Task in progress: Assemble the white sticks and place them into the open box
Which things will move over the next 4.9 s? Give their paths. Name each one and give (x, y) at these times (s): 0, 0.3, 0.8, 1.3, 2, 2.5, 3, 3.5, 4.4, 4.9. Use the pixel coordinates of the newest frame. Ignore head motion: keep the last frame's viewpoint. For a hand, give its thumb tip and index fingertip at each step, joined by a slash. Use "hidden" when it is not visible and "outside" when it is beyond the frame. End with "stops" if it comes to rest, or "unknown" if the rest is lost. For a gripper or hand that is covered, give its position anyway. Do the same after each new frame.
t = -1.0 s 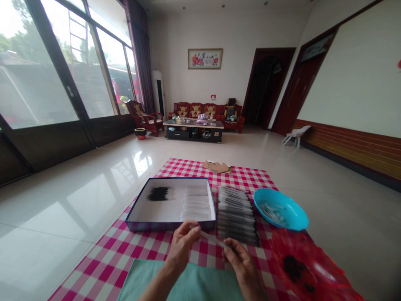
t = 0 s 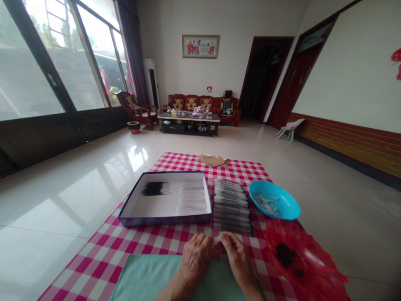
left hand: (213, 241)/(212, 249) (215, 243)/(213, 258) (210, 241)/(212, 243) (213, 243)/(214, 251) (214, 244)/(213, 254) (215, 245)/(213, 256) (214, 242)/(213, 251) (214, 243)/(212, 250) (216, 244)/(214, 256) (221, 245)/(223, 242)

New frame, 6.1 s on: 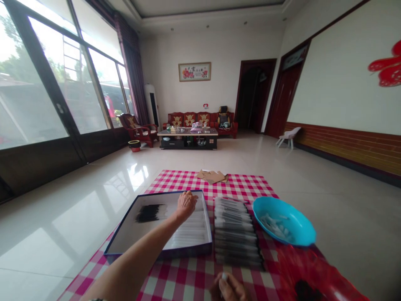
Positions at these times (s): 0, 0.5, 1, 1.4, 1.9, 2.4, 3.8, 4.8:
translucent white pen cap: hidden hidden (222, 277) (230, 265) (304, 255) (270, 226) hidden hidden
clear pen barrel: hidden hidden hidden hidden hidden hidden (220, 262) (205, 268)
left hand: (196, 200)/(198, 201) (194, 199)/(196, 201) (198, 196)/(197, 200) (210, 256)/(214, 251) (211, 266)/(218, 261) (210, 264)/(217, 262) (215, 268)/(219, 255) (215, 270)/(218, 271)

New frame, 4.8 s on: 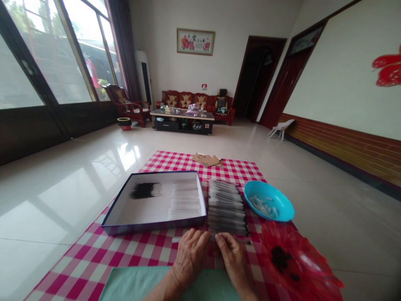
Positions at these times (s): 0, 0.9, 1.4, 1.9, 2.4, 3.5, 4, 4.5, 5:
clear pen barrel: (199, 238) (196, 242) (194, 242) (193, 241) stops
translucent white pen cap: (177, 240) (174, 245) (173, 245) (172, 244) (170, 246) stops
black pen end plug: hidden (212, 238) (211, 239) (210, 239) (209, 239) (209, 239) (208, 241) (209, 240) (225, 241)
right hand: (217, 236)/(216, 242) (215, 239)/(212, 241) (215, 238)/(211, 237) (213, 243)/(210, 237) (212, 243)/(211, 242) (213, 242)/(209, 240) (212, 242)/(209, 240) (212, 240)/(210, 241) (225, 242)/(223, 235)

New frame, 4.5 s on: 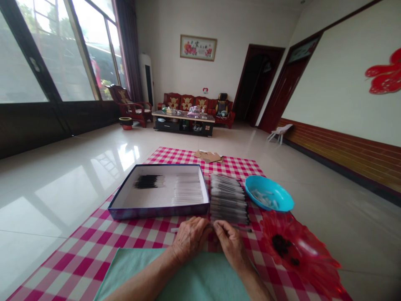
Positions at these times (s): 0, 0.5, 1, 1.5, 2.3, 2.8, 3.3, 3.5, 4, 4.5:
clear pen barrel: (195, 228) (194, 227) (194, 227) (197, 229) (193, 230) (179, 226) (157, 224) (155, 223) (126, 183) (136, 184)
translucent white pen cap: (174, 230) (174, 230) (175, 231) (176, 231) (171, 232) (152, 228) (137, 214) (135, 215) (111, 178) (121, 183)
black pen end plug: (212, 225) (229, 223) hidden hidden hidden hidden hidden hidden hidden hidden
thin black pen refill: hidden hidden hidden hidden (215, 227) (213, 224) (199, 232) (196, 233) (147, 181) (158, 177)
left hand: (209, 228)/(208, 230) (209, 228)/(209, 228) (209, 228)/(209, 228) (209, 231)/(215, 224) (208, 230)/(213, 226) (200, 227)/(199, 231) (186, 236)/(181, 237) (184, 235)/(176, 240) (150, 188)/(149, 184) (163, 186)/(162, 184)
right hand: (215, 225)/(212, 226) (228, 224)/(226, 218) (262, 223)/(258, 218) (219, 229)/(214, 228) (222, 227)/(216, 225) (225, 227)/(221, 222) (214, 234)/(207, 231) (210, 236)/(205, 231) (208, 237)/(207, 222) (209, 236)/(206, 224)

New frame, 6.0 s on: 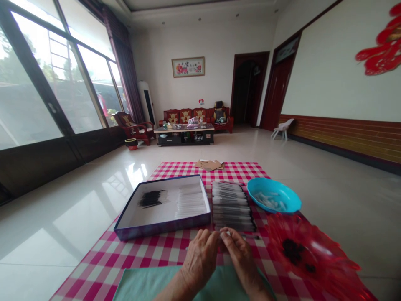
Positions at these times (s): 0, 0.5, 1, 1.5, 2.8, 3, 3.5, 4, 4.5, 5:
clear pen barrel: (216, 237) (214, 238) (218, 244) (220, 247) (222, 254) (220, 238) (189, 185) (192, 181) hidden hidden
translucent white pen cap: hidden (222, 233) (239, 226) (231, 225) hidden hidden hidden hidden hidden hidden
clear pen with white cap: (249, 237) (249, 237) (249, 237) (249, 237) (249, 237) (249, 237) (249, 237) (249, 237) (249, 237) (226, 237)
left hand: (216, 241)/(221, 241) (215, 240)/(219, 243) (221, 241)/(215, 257) (219, 250)/(220, 258) (218, 258)/(221, 262) (220, 252)/(227, 245) (190, 187)/(190, 186) (197, 185)/(196, 182) (214, 211)/(215, 215) (216, 238)/(221, 239)
right hand: (223, 234)/(220, 233) (222, 231)/(218, 233) (239, 225)/(234, 223) (231, 227)/(229, 223) (232, 232)/(229, 230) (231, 233)/(228, 230) (230, 233)/(225, 232) (228, 234)/(223, 233) (236, 237)/(230, 229) (236, 240)/(229, 236)

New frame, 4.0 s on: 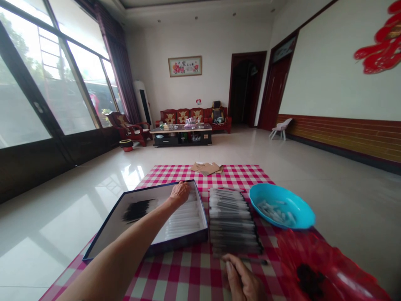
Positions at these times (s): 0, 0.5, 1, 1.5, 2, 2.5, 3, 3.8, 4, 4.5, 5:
clear pen with white cap: (247, 260) (247, 260) (226, 264) (221, 264) (224, 251) (198, 275) (194, 274) (195, 271) stops
black pen end plug: (264, 263) (264, 263) (260, 257) (257, 252) (253, 247) (224, 264) (220, 264) (221, 261) (222, 261) (222, 263) (222, 260)
left hand: (192, 193)/(191, 189) (210, 232)/(212, 237) (213, 268)/(219, 268) (214, 270)/(221, 258) (205, 261)/(211, 257) (214, 274)/(221, 269) (215, 269)/(215, 278) (215, 269)/(215, 273) (215, 269)/(216, 271) (215, 268)/(214, 272) (216, 269)/(213, 274)
right hand: (229, 263)/(222, 258) (238, 265)/(231, 252) (238, 267)/(230, 261) (230, 269)/(222, 258) (253, 256)/(249, 242) (226, 266)/(222, 269) (224, 266)/(222, 265) (224, 263)/(222, 268) (224, 268)/(221, 257) (226, 268)/(223, 251) (226, 264)/(224, 251)

